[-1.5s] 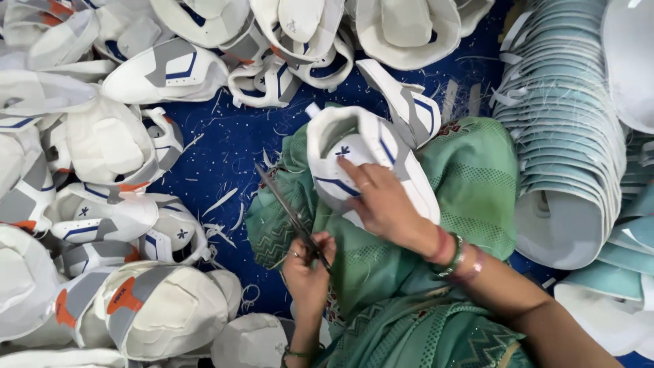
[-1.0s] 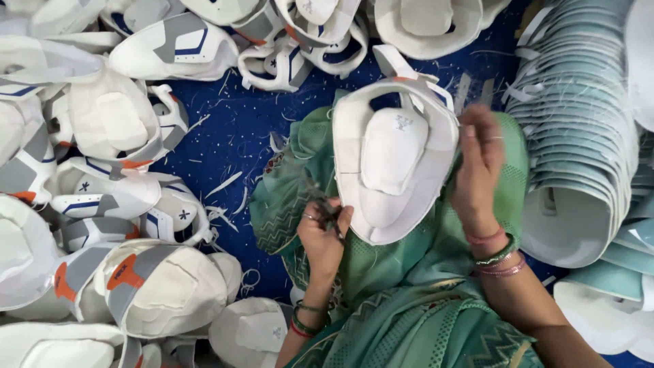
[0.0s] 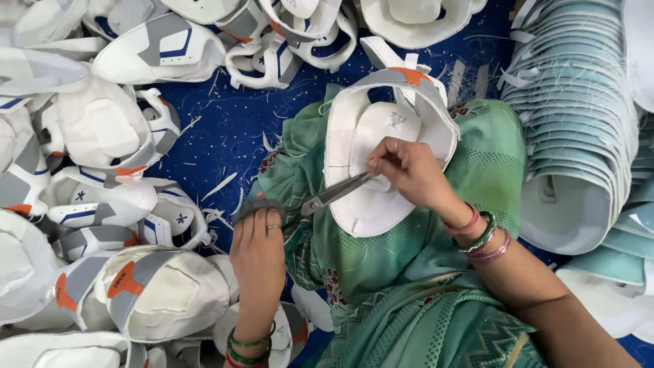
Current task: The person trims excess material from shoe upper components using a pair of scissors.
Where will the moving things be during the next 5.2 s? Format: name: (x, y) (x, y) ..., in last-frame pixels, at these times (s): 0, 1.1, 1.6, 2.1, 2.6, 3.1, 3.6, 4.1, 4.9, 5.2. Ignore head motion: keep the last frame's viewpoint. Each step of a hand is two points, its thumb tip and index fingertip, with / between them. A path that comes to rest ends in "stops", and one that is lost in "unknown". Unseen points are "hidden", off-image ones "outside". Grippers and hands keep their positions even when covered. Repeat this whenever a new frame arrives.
metal scissors: (312, 204) (324, 211) (319, 215) (310, 175) (315, 178) (311, 177) (319, 182) (308, 174) (360, 205) (357, 203)
white and grey shoe upper: (388, 151) (389, 150) (389, 150) (396, 148) (393, 146) (395, 148) (395, 150) (387, 146) (401, 105) (410, 103)
left hand: (272, 228)/(271, 207) (289, 246)/(287, 225) (284, 242)/(285, 225) (347, 200)/(334, 194) (354, 202)/(340, 199) (354, 205)/(342, 200) (353, 210)/(342, 201) (346, 201)/(331, 189) (339, 246)/(324, 216) (331, 239)/(320, 212)
right hand: (376, 161)/(374, 163) (374, 155)/(374, 157) (379, 149)/(378, 151) (541, 156)/(549, 146) (369, 184)/(354, 171) (376, 186)/(361, 177) (417, 141)/(418, 140) (449, 161)/(447, 143) (437, 150)/(432, 122) (452, 133)/(431, 119)

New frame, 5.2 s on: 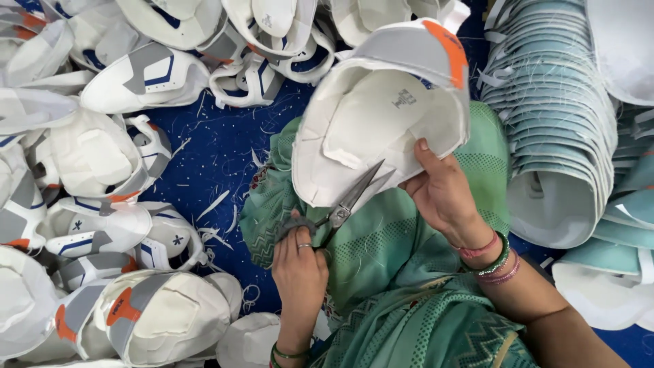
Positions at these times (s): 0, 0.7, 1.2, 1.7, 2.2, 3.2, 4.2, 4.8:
metal scissors: (340, 214) (334, 214) (344, 210) (278, 217) (285, 205) (319, 210) (323, 245) (349, 252)
white and grey shoe upper: (382, 114) (380, 105) (374, 107) (378, 137) (384, 127) (378, 152) (423, 125) (427, 125)
left hand: (317, 251)/(304, 225) (317, 249)/(310, 231) (317, 249)/(306, 222) (314, 237)/(293, 224) (324, 233)/(315, 216) (287, 248)/(278, 225) (321, 274)/(312, 237) (331, 273)/(333, 251)
right hand: (423, 141)/(404, 128) (421, 142)/(401, 129) (420, 142)/(400, 131) (433, 144)/(415, 129) (466, 156)/(395, 141) (413, 212)/(396, 182) (435, 186)/(413, 156) (434, 178)/(417, 155)

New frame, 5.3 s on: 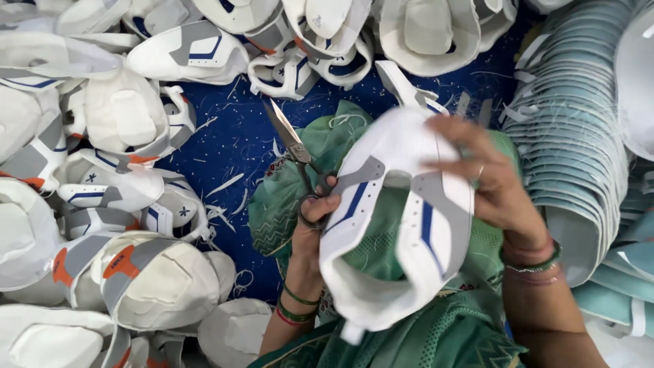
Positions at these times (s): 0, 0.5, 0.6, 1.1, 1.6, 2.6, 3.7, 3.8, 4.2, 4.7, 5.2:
metal scissors: (299, 153) (284, 194) (282, 190) (271, 195) (262, 200) (317, 172) (337, 212) (334, 213) (336, 213) (335, 200) (330, 181)
white and grey shoe upper: (396, 217) (379, 189) (375, 189) (65, 201) hidden hidden hidden hidden hidden hidden hidden
white and grey shoe upper: (406, 90) (406, 90) (406, 90) (406, 90) (463, 75) (381, 180) (383, 152) (384, 150) (387, 153) (382, 155) (380, 159)
left hand: (331, 200)/(336, 183) (356, 227)/(338, 211) (351, 227)/(332, 211) (183, 293)/(190, 269) (279, 211)/(291, 196) (353, 201)/(342, 197) (312, 238)/(307, 219) (305, 239)/(302, 218) (303, 238)/(303, 215) (301, 227)/(301, 202) (296, 212)/(298, 197)
right hand: (438, 205)/(429, 183) (400, 194)/(397, 205) (427, 171)/(416, 182) (513, 114)/(525, 94) (489, 87)/(486, 84) (397, 185)/(393, 162) (421, 165)/(414, 160) (420, 175)/(414, 165) (450, 160)/(447, 152) (411, 175)/(405, 165) (472, 141)/(480, 138)

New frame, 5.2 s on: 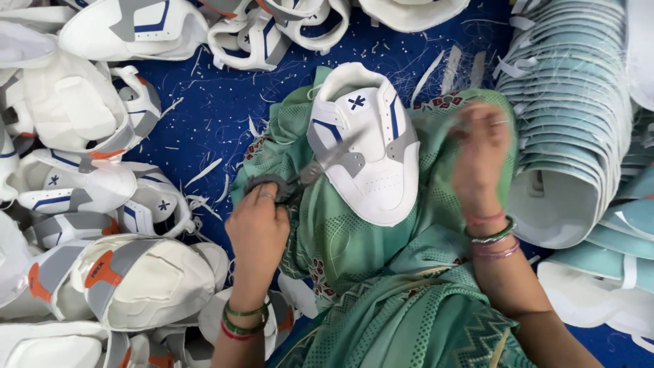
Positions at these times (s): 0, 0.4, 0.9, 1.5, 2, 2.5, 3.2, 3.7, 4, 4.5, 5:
metal scissors: (312, 172) (313, 183) (315, 184) (297, 173) (302, 210) (278, 176) (250, 183) (368, 168) (358, 170) (331, 203) (333, 208)
white and grey shoe upper: (366, 143) (371, 146) (405, 132) (383, 149) (379, 149) (381, 146) (384, 136) (358, 124) (356, 138) (388, 96) (367, 125)
left hand: (278, 207)/(279, 191) (319, 216)/(318, 204) (366, 221)/(339, 190) (335, 199)/(320, 194) (267, 238)/(263, 213) (322, 204)/(297, 181) (324, 191)/(303, 185) (372, 179)/(358, 170) (377, 194)/(368, 190) (321, 241)/(311, 217) (290, 234)/(292, 207)
right hand: (464, 119)/(473, 115) (357, 164)/(356, 124) (467, 107)/(440, 96) (371, 186)/(356, 171) (366, 155)/(367, 155) (367, 211)/(368, 208) (446, 133)/(428, 115) (399, 161)/(416, 132) (400, 164)/(414, 134) (431, 139)/(458, 106) (425, 155)/(443, 116)

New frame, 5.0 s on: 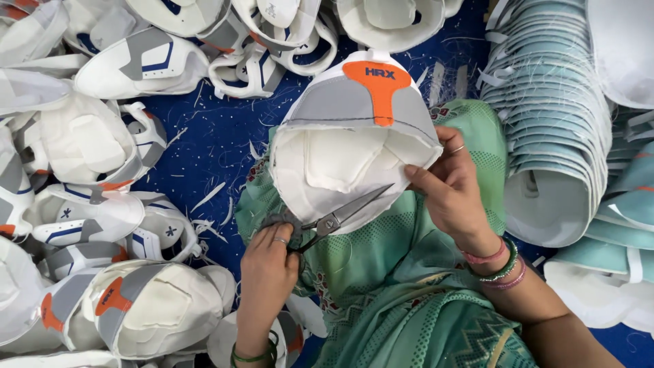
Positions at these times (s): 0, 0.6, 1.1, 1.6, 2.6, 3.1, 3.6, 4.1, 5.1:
metal scissors: (328, 224) (331, 241) (255, 186) (286, 218) (247, 176) (208, 213) (180, 239) (307, 204) (370, 175)
white and grey shoe upper: (356, 143) (356, 145) (361, 136) (411, 105) (364, 186) hidden hidden hidden hidden
white and grey shoe upper: (390, 16) (390, 16) (390, 16) (390, 16) (390, 16) (390, 16) outside (396, 27) (443, 85)
left hand: (288, 252)/(288, 226) (291, 256)/(292, 237) (324, 212)/(314, 205) (317, 231)/(302, 223) (311, 207)/(296, 192) unknown
right hand: (411, 169)/(425, 131) (415, 164)/(425, 128) (397, 195)/(387, 155) (420, 148)/(414, 118) (412, 157)/(397, 139) (411, 79)/(406, 60) (393, 10)/(418, 10) (428, 45)/(451, 17) (490, 102)/(475, 99)

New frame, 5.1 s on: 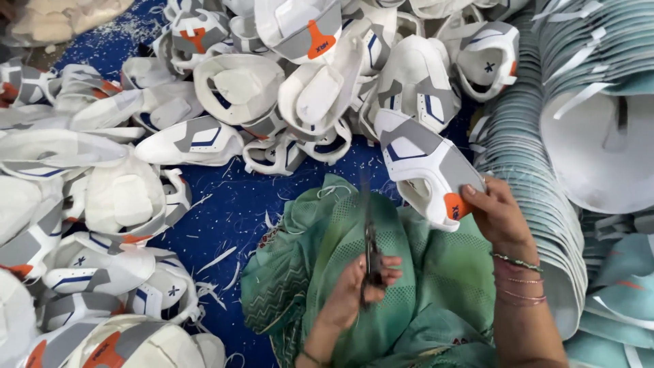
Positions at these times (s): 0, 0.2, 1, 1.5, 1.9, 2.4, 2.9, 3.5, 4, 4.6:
metal scissors: (370, 245) (363, 218) (366, 181) (392, 193) (315, 233) (325, 268) (311, 279) (320, 282) (326, 282) (329, 279)
white and grey shoe upper: (429, 169) (435, 170) (437, 183) (500, 274) (370, 230) (366, 226) (370, 226) stops
left hand: (372, 275)/(387, 258) (354, 245)/(378, 232) (368, 206)/(372, 205) (405, 250)/(402, 213) (359, 257)/(353, 248) (350, 285)/(342, 277) (305, 317)/(295, 284) (284, 312)/(286, 292) (292, 312)/(292, 289) (290, 307)/(294, 288)
right hand: (465, 193)/(453, 190) (479, 187)/(465, 184) (482, 204)/(466, 198) (590, 253)/(559, 237) (453, 215)/(448, 203) (370, 261)/(372, 243) (367, 253)/(369, 244) (385, 246)/(385, 244) (399, 246)/(386, 237) (400, 253)/(383, 238)

